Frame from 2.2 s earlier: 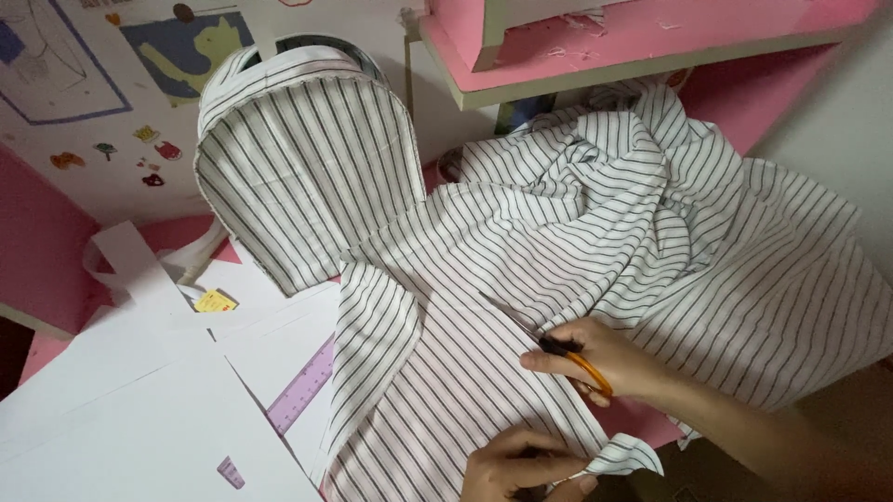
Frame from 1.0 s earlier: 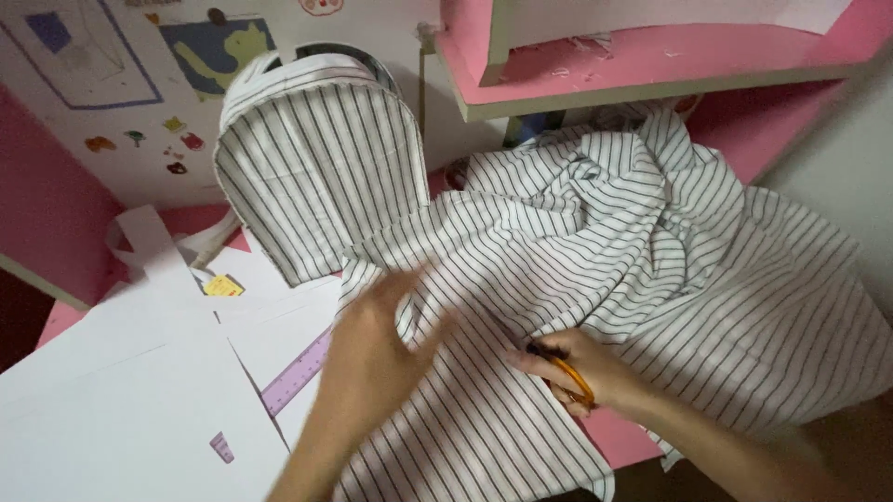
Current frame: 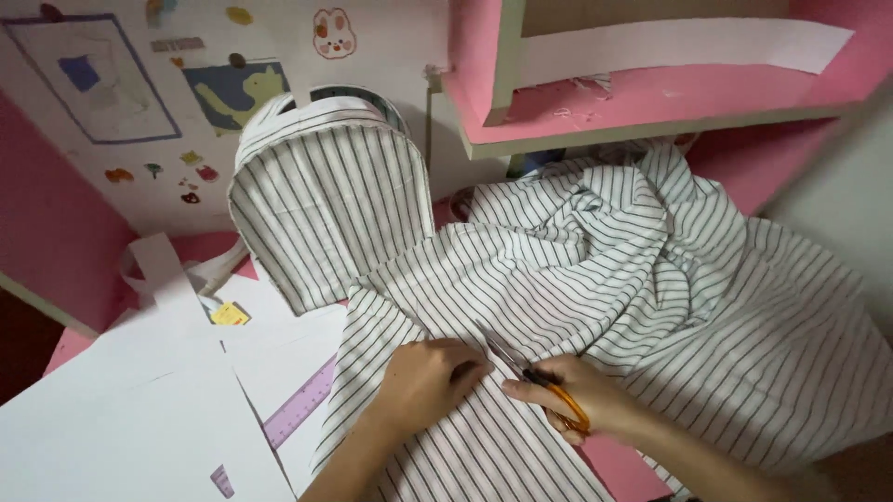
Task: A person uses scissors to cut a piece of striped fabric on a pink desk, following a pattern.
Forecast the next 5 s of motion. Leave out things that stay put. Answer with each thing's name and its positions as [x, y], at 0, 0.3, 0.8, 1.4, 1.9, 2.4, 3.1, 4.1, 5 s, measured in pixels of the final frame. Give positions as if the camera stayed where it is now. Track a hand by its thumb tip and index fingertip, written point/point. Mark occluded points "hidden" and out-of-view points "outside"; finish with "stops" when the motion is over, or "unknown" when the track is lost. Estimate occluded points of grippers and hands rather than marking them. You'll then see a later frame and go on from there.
orange-handled scissors: [536, 378] [530, 372] [524, 366] [523, 362] [525, 366] [526, 365] [527, 368] [514, 352] [512, 353]
right hand: [505, 389]/[534, 405] [494, 381]/[526, 398] [488, 370]/[513, 393] [486, 373]/[526, 389] [491, 376]/[529, 389] [494, 379]/[525, 391] [494, 383]/[531, 392] [481, 356]/[480, 370] [482, 364]/[488, 378]

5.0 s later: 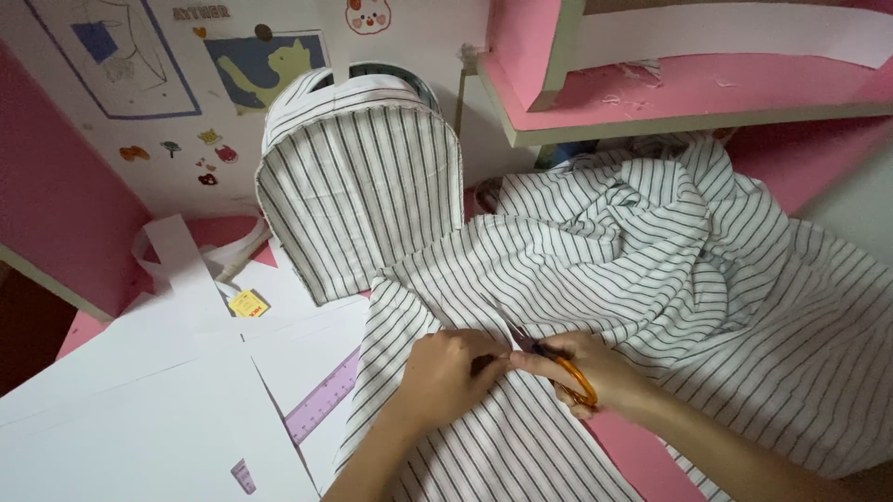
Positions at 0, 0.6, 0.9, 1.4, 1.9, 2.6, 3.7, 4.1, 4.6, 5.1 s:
right hand: [514, 364]/[517, 378] [515, 368]/[527, 385] [514, 367]/[520, 378] [515, 357]/[516, 366] [511, 360]/[521, 381] [511, 358]/[526, 382] [503, 349]/[524, 378] [503, 349]/[516, 376] [504, 342]/[523, 373] [498, 342]/[522, 372]

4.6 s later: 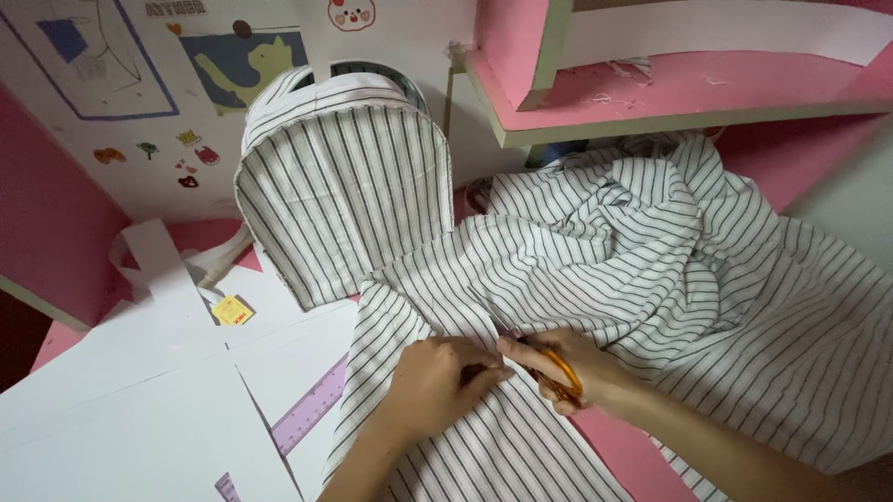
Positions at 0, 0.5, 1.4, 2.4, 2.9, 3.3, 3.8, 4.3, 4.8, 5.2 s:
left hand: [508, 375]/[508, 371] [507, 377]/[507, 372] [505, 375]/[504, 374] [521, 387]/[522, 384] [517, 382]/[521, 381] [517, 385]/[518, 383] stops
right hand: [494, 347]/[514, 378] [489, 347]/[513, 377] [491, 353]/[512, 377] [510, 361]/[524, 389] [506, 363]/[524, 391] [506, 366]/[522, 393] [504, 368]/[525, 395] [507, 371]/[526, 398] stops

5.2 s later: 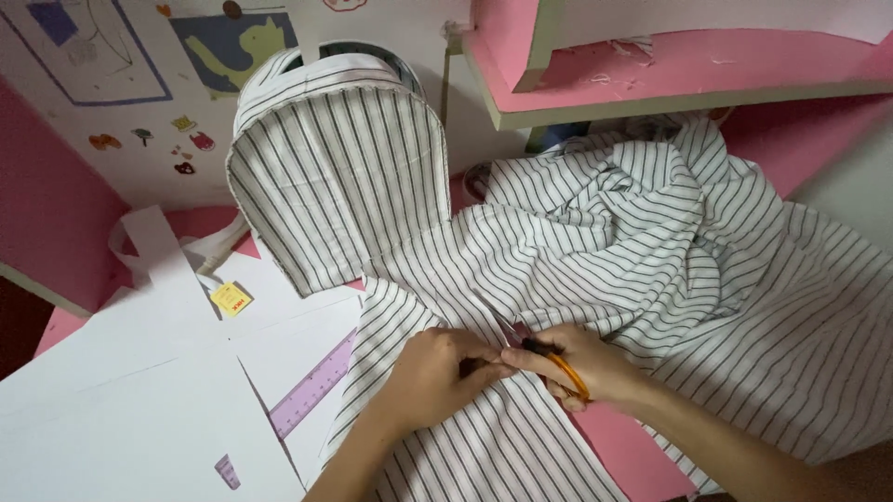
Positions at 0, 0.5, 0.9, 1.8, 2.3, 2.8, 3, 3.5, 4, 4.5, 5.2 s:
orange-handled scissors: [539, 349] [541, 350] [540, 342] [641, 389] [569, 368] [561, 310] [569, 346] [634, 345] [657, 373] [634, 407] [563, 383]
white striped fabric: [590, 287] [594, 286] [593, 287] [612, 300] [604, 301] [612, 277] [609, 288] [621, 277] [620, 292] [652, 325] [610, 293]
left hand: [511, 372]/[509, 370] [511, 371]/[512, 366] [512, 375]/[513, 373] [517, 364]/[504, 324] [491, 375]/[482, 382] [427, 315]/[431, 325] [403, 286]/[405, 294] [506, 379]/[498, 341] [507, 459]/[520, 432] outside/[587, 488] [395, 292]/[374, 282]
right hand: [505, 360]/[522, 380] [506, 360]/[517, 378] [500, 343]/[510, 368] [611, 409]/[654, 423] [534, 374]/[541, 383] [531, 316]/[535, 310] [539, 368]/[540, 364] [603, 359]/[600, 323] [634, 396]/[607, 380] [605, 433]/[591, 415] [526, 397]/[546, 411]

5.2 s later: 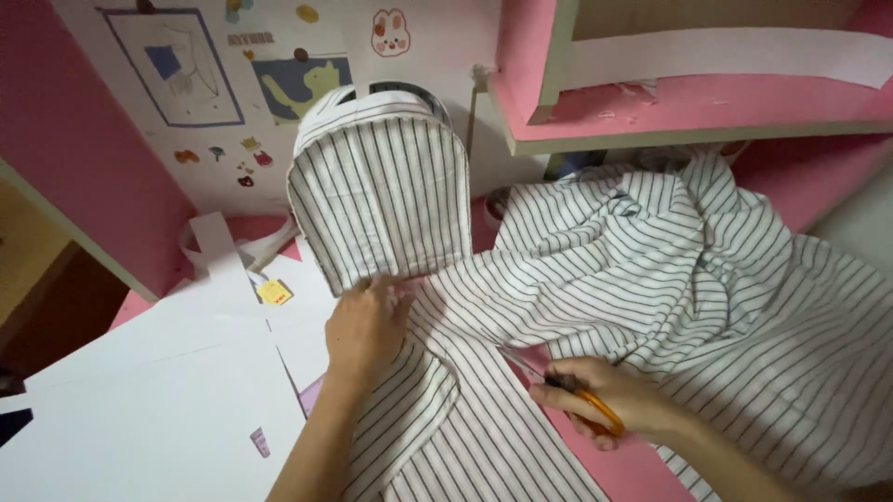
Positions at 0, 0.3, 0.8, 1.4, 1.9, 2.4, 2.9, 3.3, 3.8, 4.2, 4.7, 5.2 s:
orange-handled scissors: [564, 385] [558, 384] [551, 380] [540, 380] [536, 378] stops
left hand: [416, 295]/[398, 285] [500, 388]/[485, 378] [494, 398]/[481, 395] [484, 400]/[478, 395] stops
right hand: [529, 394]/[548, 411] [526, 389]/[528, 400] [515, 387]/[523, 395] [492, 375]/[511, 396] [492, 378]/[515, 402] [494, 381]/[519, 404] [498, 386]/[520, 408] [494, 380]/[518, 403] [498, 381]/[521, 403] [497, 384]/[525, 406] [495, 388]/[523, 406] [494, 390]/[526, 404]

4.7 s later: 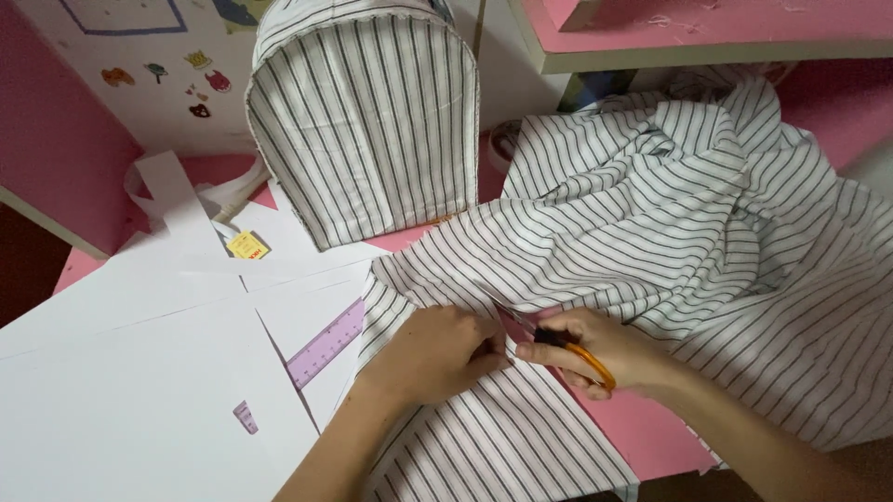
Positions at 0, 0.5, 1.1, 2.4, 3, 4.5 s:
orange-handled scissors: [555, 339] [552, 341] [541, 332] [536, 333] [528, 320] [523, 314]
left hand: [498, 367]/[489, 361] [497, 364]/[486, 360] [501, 367]/[493, 357] [502, 367]/[490, 356] [503, 368]/[485, 359] [505, 377]/[475, 378]
right hand: [512, 352]/[542, 370] [511, 353]/[546, 367] [500, 339]/[543, 359] [494, 348]/[542, 364] [486, 326]/[527, 350] [486, 322]/[530, 342]

